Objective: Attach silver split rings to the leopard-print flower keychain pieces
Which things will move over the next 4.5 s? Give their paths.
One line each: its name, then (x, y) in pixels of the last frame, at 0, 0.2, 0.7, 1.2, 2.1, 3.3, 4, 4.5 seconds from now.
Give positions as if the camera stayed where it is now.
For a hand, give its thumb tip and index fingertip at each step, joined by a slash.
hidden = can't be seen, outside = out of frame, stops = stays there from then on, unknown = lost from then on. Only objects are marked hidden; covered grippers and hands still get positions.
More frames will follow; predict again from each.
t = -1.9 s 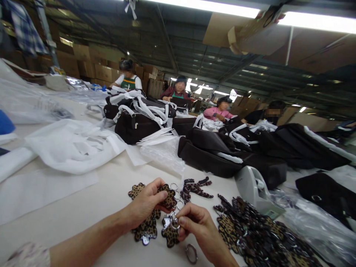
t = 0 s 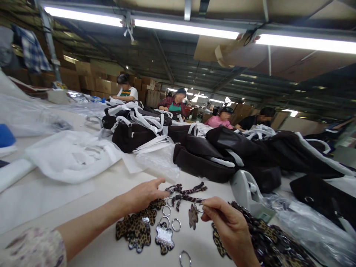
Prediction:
silver split ring: (199, 206) (196, 208) (186, 214) (181, 217) hidden hidden hidden hidden
leopard-print flower piece: (193, 216) (191, 222) (180, 234) (180, 233) hidden hidden hidden hidden
leopard-print strap: (175, 189) (175, 189) (178, 199) (179, 209) hidden hidden hidden hidden
silver split ring: (176, 225) (176, 225) (176, 225) (176, 225) (176, 225) (173, 210) (174, 205) (175, 206)
left hand: (157, 198)/(170, 198) (160, 200)/(165, 208) (177, 202)/(182, 204) (175, 210)/(181, 218) (162, 188)/(169, 188) (175, 208)/(169, 213) (176, 204)/(171, 209) (177, 206)/(172, 211)
right hand: (204, 208)/(202, 210) (200, 208)/(198, 212) (189, 211)/(190, 215) (184, 213)/(186, 218) (206, 202)/(204, 205) (172, 213)/(180, 210) (176, 211)/(180, 203) (176, 209)/(178, 209)

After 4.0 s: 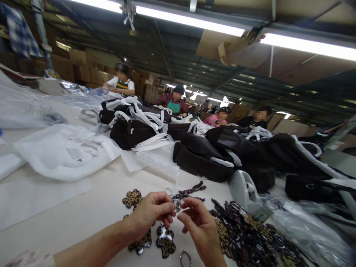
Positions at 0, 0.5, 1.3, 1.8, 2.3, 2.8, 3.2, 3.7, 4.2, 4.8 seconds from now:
silver split ring: (176, 205) (177, 207) (172, 217) (194, 205) (191, 208) (178, 220) (169, 226) (174, 225) (172, 224) (174, 215)
leopard-print flower piece: (165, 242) (165, 242) (165, 242) (165, 242) (168, 244) (170, 198) (173, 197) (174, 199) (173, 195) (175, 196)
left hand: (179, 206)/(173, 211) (181, 208)/(175, 213) (178, 210)/(170, 215) (167, 208)/(172, 214) (167, 251)/(169, 242) (173, 198)/(167, 196) (177, 197)/(168, 197) (178, 198)/(173, 198) stops
right hand: (178, 212)/(182, 203) (179, 210)/(181, 210) (173, 220)/(170, 220) (195, 209)/(197, 207) (193, 212)/(195, 210) (180, 224)/(183, 222) (170, 230)/(173, 228) (177, 229)/(179, 227) (174, 228)/(177, 226) (177, 217)/(179, 216)

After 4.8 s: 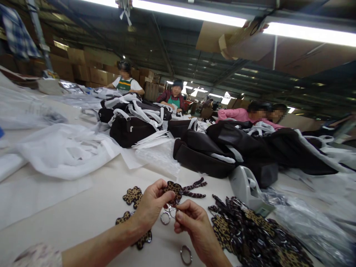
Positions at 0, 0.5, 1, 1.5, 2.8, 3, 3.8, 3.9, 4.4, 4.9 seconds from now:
silver split ring: (173, 211) (197, 197) (212, 197) (222, 196) (230, 191) hidden hidden hidden hidden hidden
leopard-print flower piece: (173, 193) (189, 200) (204, 206) (215, 206) (222, 207) hidden hidden hidden hidden hidden
leopard-print strap: (193, 194) (193, 194) (189, 196) (201, 202) (197, 213) hidden hidden hidden hidden hidden
silver split ring: (186, 255) (186, 255) (186, 255) (186, 255) (186, 255) (186, 255) (168, 234) (157, 237) stops
left hand: (177, 193)/(171, 194) (165, 202)/(178, 206) (177, 191)/(181, 197) (198, 203)/(200, 205) (183, 201)/(196, 187) (167, 174)/(174, 169) (157, 191)/(163, 197) (157, 193)/(164, 199) (149, 181)/(156, 184) (151, 189)/(158, 193)
right hand: (176, 213)/(178, 212) (200, 203)/(199, 202) (214, 202)/(214, 198) (224, 200)/(224, 197) (232, 192)/(232, 189) (231, 194)/(228, 189) (177, 224)/(172, 229) (177, 209)/(171, 212) (180, 196)/(174, 195) (167, 210)/(164, 214)

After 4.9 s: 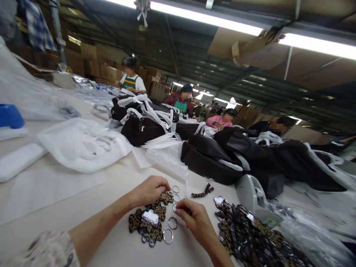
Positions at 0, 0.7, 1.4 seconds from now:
silver split ring: (176, 208) (183, 201) (181, 200)
left hand: (164, 188)/(170, 193) (175, 202)/(180, 203) (183, 197)/(179, 202)
right hand: (178, 210)/(175, 214) (185, 198)/(186, 203) (183, 206)/(180, 201)

